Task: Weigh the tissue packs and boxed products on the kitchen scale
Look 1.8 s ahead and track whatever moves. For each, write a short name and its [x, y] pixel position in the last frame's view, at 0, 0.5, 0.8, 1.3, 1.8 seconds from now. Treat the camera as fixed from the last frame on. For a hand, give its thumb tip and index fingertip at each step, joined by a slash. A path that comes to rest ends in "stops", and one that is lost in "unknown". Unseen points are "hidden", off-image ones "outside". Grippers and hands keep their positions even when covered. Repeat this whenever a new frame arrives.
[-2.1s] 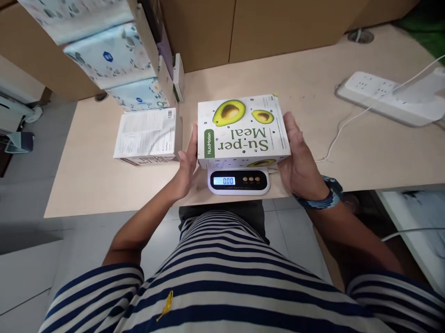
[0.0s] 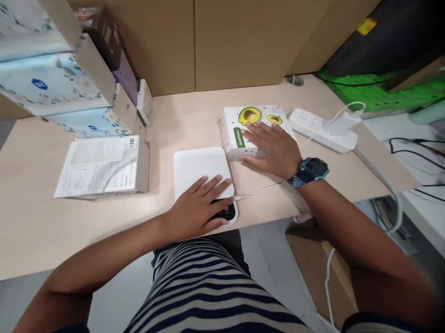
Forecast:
white avocado Super Meal box: [256, 130] [226, 105] [220, 99] [214, 103] [197, 111]
white and brown Super Meal box: [103, 166] [103, 166] [103, 166] [103, 166] [94, 183]
left hand: [227, 223]/[233, 199] [209, 218]/[214, 197] [209, 219]/[214, 199] [161, 279]/[140, 217] outside/[67, 166]
right hand: [240, 157]/[237, 133] [219, 126]/[215, 106] [215, 117]/[212, 98] [201, 125]/[206, 89] [105, 176]/[131, 142]

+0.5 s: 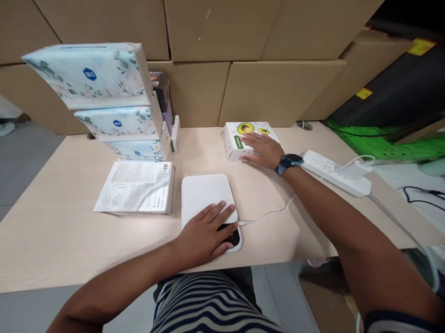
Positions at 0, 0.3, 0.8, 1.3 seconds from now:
white avocado Super Meal box: [250, 140] [245, 134] [243, 139] [239, 150]
white and brown Super Meal box: [136, 188] [136, 188] [136, 188] [134, 197]
left hand: [231, 247]/[235, 224] [231, 248]/[236, 227] [208, 306]/[206, 240] [67, 206]/[116, 179]
right hand: [241, 156]/[238, 138] [237, 147]/[236, 131] [226, 154]/[234, 125] [154, 194]/[168, 164]

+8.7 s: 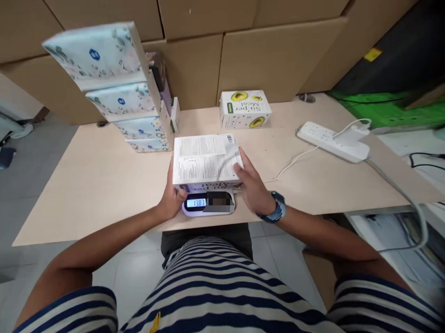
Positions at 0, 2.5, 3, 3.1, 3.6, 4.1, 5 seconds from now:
white and brown Super Meal box: [207, 162] [247, 99] stops
blue floral Manhua tissue pack: [97, 56] [246, 135] [214, 153] [212, 163] stops
left hand: [178, 194]/[176, 151] [236, 136]/[229, 139] unknown

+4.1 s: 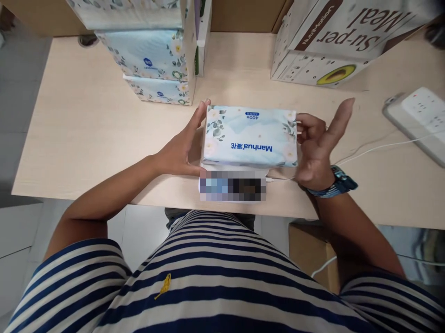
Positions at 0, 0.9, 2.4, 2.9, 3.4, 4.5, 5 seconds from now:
blue floral Manhua tissue pack: [250, 139] [252, 137] [254, 135] [253, 132] hidden [332, 86] [332, 86]
blue floral Manhua tissue pack: [132, 13] [132, 13] [132, 13] [132, 13] [132, 13] outside [248, 128]
left hand: [204, 140]/[200, 106] [211, 167]/[199, 93] [206, 157]/[190, 91] [210, 180]/[203, 94] unknown
right hand: [299, 183]/[341, 99] [266, 191]/[314, 109] [267, 186]/[307, 107] [273, 191]/[322, 104] unknown

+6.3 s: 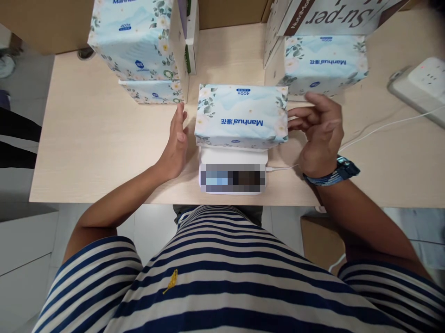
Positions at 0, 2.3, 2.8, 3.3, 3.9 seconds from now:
blue floral Manhua tissue pack: [136, 37] [244, 75] [236, 123] [246, 117] [246, 117]
left hand: [178, 136]/[190, 102] [173, 185]/[173, 109] [188, 133]/[189, 116] [189, 138]/[195, 117] [191, 136]/[196, 119]
right hand: [335, 117]/[304, 94] [312, 114]/[297, 68] [286, 142]/[278, 109] unknown

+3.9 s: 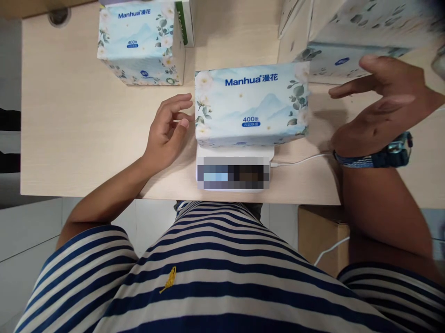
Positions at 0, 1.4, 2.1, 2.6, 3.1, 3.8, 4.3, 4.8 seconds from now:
blue floral Manhua tissue pack: [139, 43] [139, 43] [139, 43] [130, 53] [120, 31] [247, 103] stops
left hand: [185, 125]/[191, 103] outside [42, 18]/[71, 36] unknown
right hand: [397, 94]/[359, 52] outside [226, 40]/[240, 39] [159, 51]/[182, 44] unknown

